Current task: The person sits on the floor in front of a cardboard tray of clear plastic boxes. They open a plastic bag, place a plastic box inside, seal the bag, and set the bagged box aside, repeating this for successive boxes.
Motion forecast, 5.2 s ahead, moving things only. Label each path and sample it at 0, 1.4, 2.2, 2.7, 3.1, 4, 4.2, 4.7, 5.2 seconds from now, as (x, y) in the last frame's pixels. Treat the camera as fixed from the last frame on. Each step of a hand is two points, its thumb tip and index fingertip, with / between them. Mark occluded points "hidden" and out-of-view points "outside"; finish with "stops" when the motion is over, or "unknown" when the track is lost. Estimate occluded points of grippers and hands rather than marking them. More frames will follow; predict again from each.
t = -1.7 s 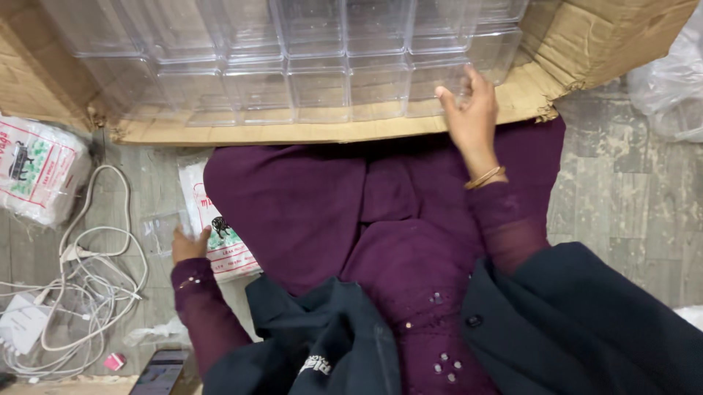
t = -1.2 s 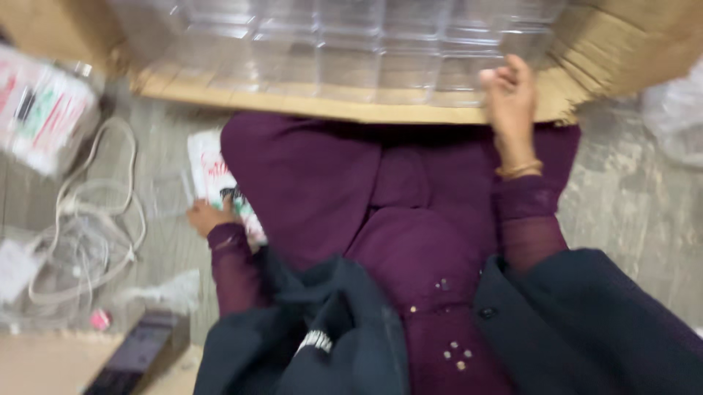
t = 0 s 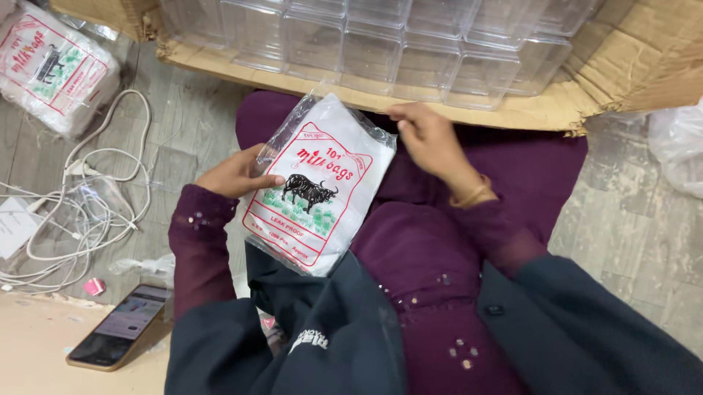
printed packet of milk bags: (313, 187) (318, 189) (323, 191) (334, 173) stops
bunch of clear plastic bags: hidden (354, 152) (366, 146) (397, 114) (508, 118) (433, 138) (436, 134) (450, 135) (449, 161)
left hand: (283, 180)/(286, 156) (282, 183)/(279, 160) (275, 189)/(276, 172) (397, 106)/(399, 55) (464, 117)/(468, 115) (450, 92)/(454, 83) (448, 90)/(457, 75) (457, 77)/(447, 76) (466, 86)/(469, 104)
right hand: (402, 121)/(392, 108) (358, 156)/(362, 138) (374, 147)/(370, 137) (444, 101)/(436, 86) (603, 75)/(563, 43) (465, 104)/(460, 107) (473, 109)/(468, 106) (494, 97)/(485, 94) (518, 95)/(509, 95)

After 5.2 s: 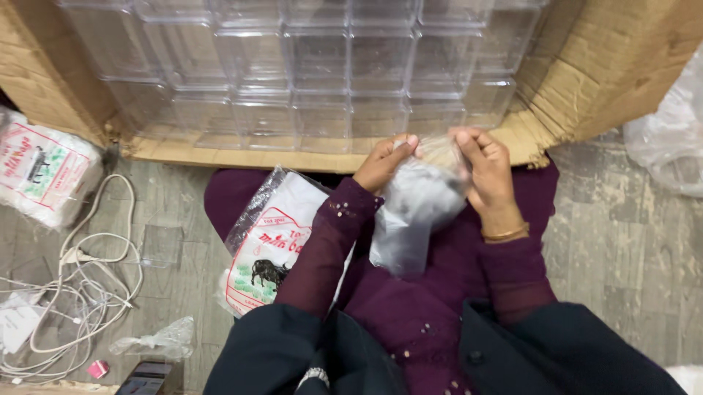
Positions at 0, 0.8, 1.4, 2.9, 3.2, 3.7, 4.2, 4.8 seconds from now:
bunch of clear plastic bags: (409, 208) (423, 178) (413, 209) (316, 200) (314, 201) (321, 205) (345, 198) (360, 216)
clear plastic bag: hidden (470, 151) (473, 193) (596, 158) stops
left hand: (413, 139)/(419, 153) (426, 119)/(423, 99) (425, 142)/(425, 132) (269, 133)/(253, 113) (268, 128)/(254, 110) (280, 125)/(272, 107) (310, 101)/(346, 113) (358, 133)/(365, 138)
right hand: (461, 142)/(453, 142) (504, 126)/(496, 109) (487, 142)/(479, 139) (410, 130)/(428, 96) (419, 128)/(433, 101) (434, 124)/(452, 101) (382, 127)/(366, 114) (397, 136)/(389, 135)

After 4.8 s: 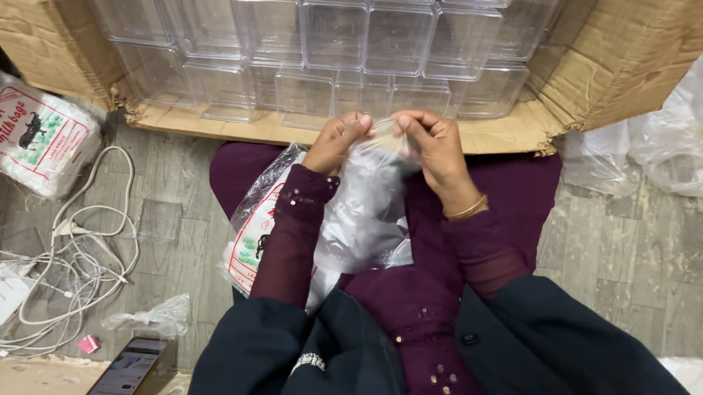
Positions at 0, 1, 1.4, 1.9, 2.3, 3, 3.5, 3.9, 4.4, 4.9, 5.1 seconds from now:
bunch of clear plastic bags: (365, 203) (387, 215) (384, 224) (408, 213) (411, 209) (406, 210) (365, 192) (360, 190) (381, 207) (385, 229) (384, 233)
clear plastic bag: hidden (427, 180) (436, 200) (640, 167) (607, 150) stops
clear plastic bag: hidden hidden hidden hidden hidden hidden (379, 150) (383, 154) (415, 174) (410, 197) (415, 196)
clear plastic box: hidden hidden (428, 195) (641, 168) hidden hidden hidden hidden hidden hidden hidden
left hand: (367, 119)/(373, 126) (398, 117)/(406, 116) (408, 123)/(410, 125) (430, 146)/(433, 145) (418, 129)/(432, 144) (406, 133)/(408, 138) (339, 104)/(329, 96) (343, 100)/(344, 82) (383, 133)/(386, 129) (377, 151)/(371, 148) (393, 136)/(386, 132)
right hand: (407, 124)/(398, 123) (469, 121)/(459, 115) (479, 136)/(448, 143) (693, 197)/(674, 177) (643, 127)/(659, 117) (443, 135)/(440, 135) (405, 107)/(399, 101) (427, 113)/(416, 91) (463, 133)/(458, 123) (446, 152)/(440, 146) (453, 146)/(434, 153)

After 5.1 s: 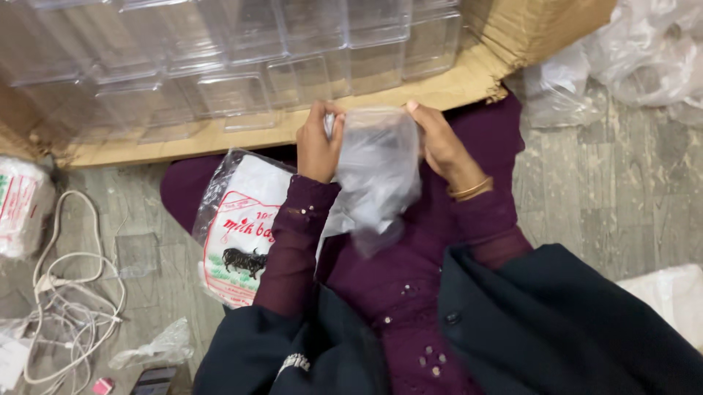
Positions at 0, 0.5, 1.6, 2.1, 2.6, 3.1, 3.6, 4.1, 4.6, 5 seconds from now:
bunch of clear plastic bags: (357, 214) (368, 189) (312, 203) (305, 218) (313, 222) (322, 221) (353, 217) (358, 216) (357, 202) (369, 191)
clear plastic bag: (379, 170) (546, 129) hidden hidden hidden hidden hidden hidden hidden hidden
clear plastic box: (382, 154) (549, 127) hidden hidden hidden hidden hidden hidden hidden hidden
clear plastic box: hidden hidden hidden hidden (278, 141) (288, 150) (370, 128) (367, 123) (388, 103) (387, 74)
left hand: (342, 115)/(335, 112) (375, 110)/(375, 110) (283, 148)/(308, 134) (275, 130)/(297, 118) (227, 128)/(282, 114) (243, 124)/(303, 114) (313, 102)/(363, 107) (334, 100)/(377, 106) (343, 108)/(362, 102) (358, 114)/(377, 115)
right hand: (404, 111)/(388, 122) (595, 152)/(568, 138) outside outside (311, 94)/(302, 61) (374, 90)/(377, 53) (377, 170)/(390, 79) (377, 176)/(390, 77) (379, 143)/(428, 67) (402, 97)/(419, 76)

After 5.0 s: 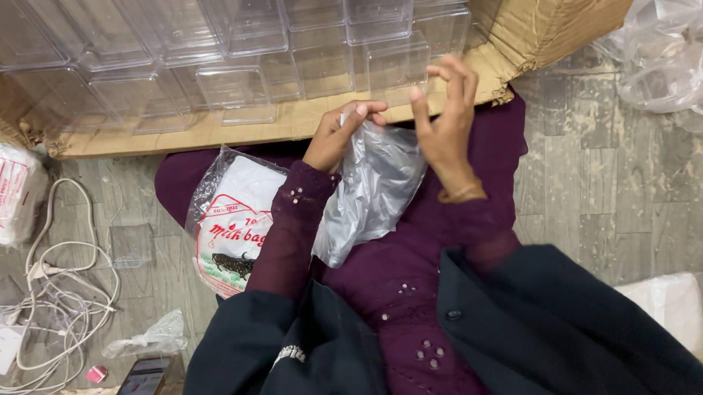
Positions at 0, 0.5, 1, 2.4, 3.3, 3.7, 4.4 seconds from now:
bunch of clear plastic bags: (371, 187) (376, 188) (375, 158) (414, 191) (402, 161) (398, 170) (362, 172)
clear plastic bag: hidden hidden (395, 114) (566, 123) hidden hidden hidden
clear plastic bag: hidden hidden hidden hidden (403, 158) (402, 175) (396, 168)
clear plastic box: (398, 68) (398, 68) (398, 68) (575, 129) hidden hidden hidden
left hand: (363, 107)/(382, 109) (376, 112)/(382, 116) (361, 59)/(349, 68) (413, 104)/(415, 108) (392, 104)/(397, 90) (384, 90)/(392, 87) (369, 86)/(377, 87)
right hand: (408, 91)/(427, 71) (417, 115)/(416, 115) (440, 51)/(432, 48) (607, 141)/(589, 126) (429, 113)/(431, 101) (421, 114)/(417, 108) (401, 91)/(400, 87)

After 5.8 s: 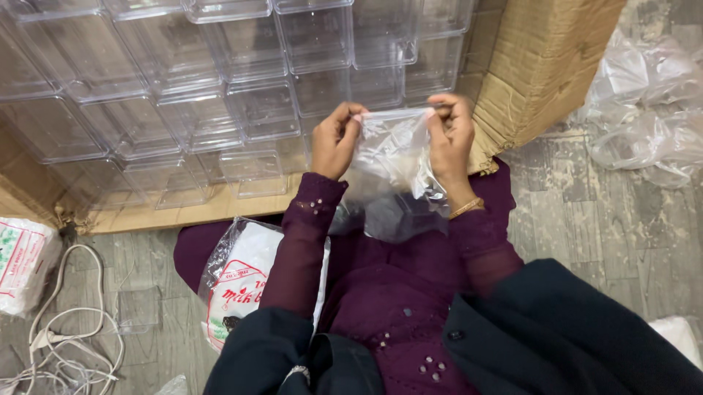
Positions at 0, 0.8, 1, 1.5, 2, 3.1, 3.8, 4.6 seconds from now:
bunch of clear plastic bags: (351, 214) (456, 179) (456, 179) (456, 179) (409, 168) (438, 173) (449, 153) (500, 211)
clear plastic bag: (395, 165) (488, 182) (538, 167) hidden hidden hidden hidden hidden
clear plastic box: hidden (495, 167) (545, 165) hidden hidden hidden hidden hidden
left hand: (355, 115)/(361, 110) (439, 150)/(440, 144) (423, 151)/(426, 143) (386, 125)/(393, 115) (380, 132)/(380, 108) (385, 131)/(394, 147) (402, 119)/(399, 122) (437, 153)/(435, 150)
right hand: (427, 113)/(430, 103) (524, 174)/(510, 160) (565, 176)/(555, 179) (597, 116)/(589, 109) (401, 161)/(401, 154) (480, 146)/(464, 166) (473, 128)/(468, 110) (484, 178)/(476, 168)

